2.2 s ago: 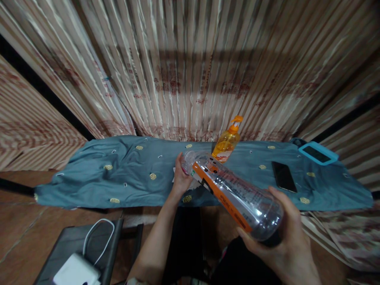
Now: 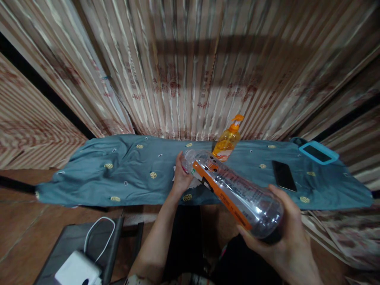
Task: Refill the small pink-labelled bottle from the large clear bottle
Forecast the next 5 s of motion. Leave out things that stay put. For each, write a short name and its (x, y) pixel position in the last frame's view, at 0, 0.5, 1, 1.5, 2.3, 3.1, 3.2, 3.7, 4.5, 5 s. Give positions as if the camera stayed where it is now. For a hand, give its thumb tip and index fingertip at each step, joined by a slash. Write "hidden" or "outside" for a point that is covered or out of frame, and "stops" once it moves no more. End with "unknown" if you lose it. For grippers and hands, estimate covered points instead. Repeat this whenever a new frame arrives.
large clear bottle with orange label: (235, 195) (236, 195) (235, 195) (235, 195) (235, 195) (236, 195) (236, 195) (235, 195) (231, 192) (227, 188)
right hand: (241, 218)/(271, 184) (241, 218)/(272, 185) (241, 218)/(271, 185) (241, 220)/(272, 186) (241, 218)/(272, 185) (241, 219)/(271, 184) (241, 218)/(271, 184) (241, 217)/(270, 183) (238, 217)/(264, 187) (235, 216)/(260, 184)

